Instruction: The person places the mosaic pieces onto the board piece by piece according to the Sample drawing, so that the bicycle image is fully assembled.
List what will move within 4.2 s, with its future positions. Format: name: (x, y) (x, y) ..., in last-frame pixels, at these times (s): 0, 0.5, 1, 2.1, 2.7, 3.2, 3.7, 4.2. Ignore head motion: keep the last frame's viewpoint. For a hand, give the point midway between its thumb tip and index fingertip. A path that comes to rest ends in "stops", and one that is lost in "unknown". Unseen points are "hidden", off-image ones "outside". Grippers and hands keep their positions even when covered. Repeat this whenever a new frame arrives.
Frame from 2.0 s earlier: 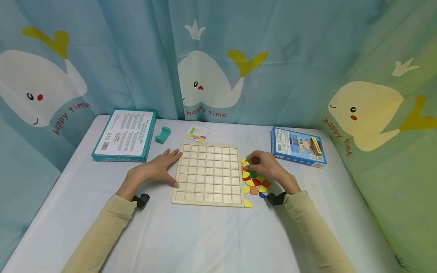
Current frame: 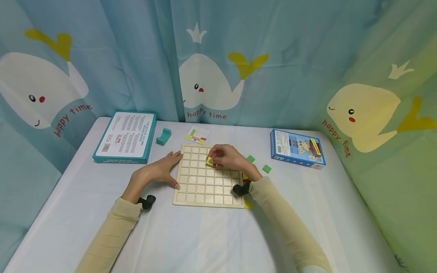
right hand: (218, 160) (211, 161) (208, 163) (242, 160) (257, 159) (259, 157) stops

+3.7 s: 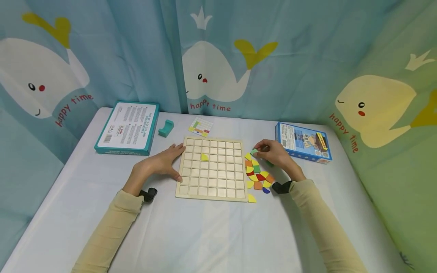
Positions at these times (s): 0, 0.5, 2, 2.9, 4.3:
green square mosaic piece: (254, 152) (252, 154) (216, 153) (199, 154) (197, 156)
right hand: (264, 152) (262, 150) (228, 152) (210, 154) (218, 155)

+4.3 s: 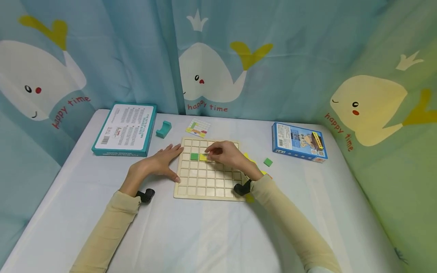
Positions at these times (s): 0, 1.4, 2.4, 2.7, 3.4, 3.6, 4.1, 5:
green square mosaic piece: hidden (255, 168) (254, 168) (255, 167) (240, 160) (234, 160) (223, 162) (203, 162)
right hand: (216, 156) (263, 166) (263, 169) (263, 169) (250, 159) (245, 159) (234, 161) (213, 163)

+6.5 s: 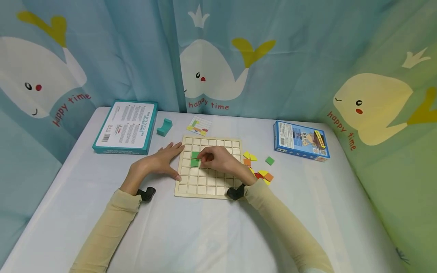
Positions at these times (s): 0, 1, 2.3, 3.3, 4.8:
green square mosaic piece: (270, 161) hidden (270, 160) (262, 160) (212, 165)
right hand: (207, 163) (250, 162) (278, 160) (273, 157) (224, 164)

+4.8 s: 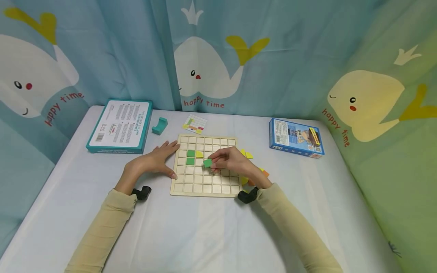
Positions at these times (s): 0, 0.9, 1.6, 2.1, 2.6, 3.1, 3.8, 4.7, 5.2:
green square mosaic piece: (208, 163) (191, 168) stops
right hand: (220, 162) (201, 169) (198, 169) (206, 169) (224, 168) (241, 163) (253, 156) (251, 152) (252, 151)

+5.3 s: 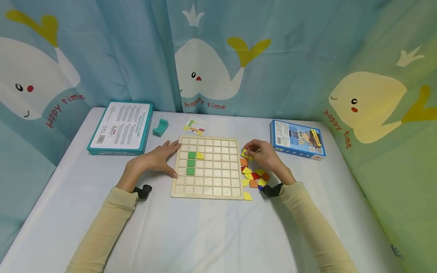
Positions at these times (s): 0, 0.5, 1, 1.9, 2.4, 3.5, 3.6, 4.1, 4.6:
yellow quarter-circle mosaic piece: (244, 153) (239, 153) (226, 156) (204, 161) (191, 168) (180, 180) stops
right hand: (253, 151) (247, 152) (234, 154) (213, 161) (201, 167) (188, 178) (188, 179) (188, 179) (197, 172)

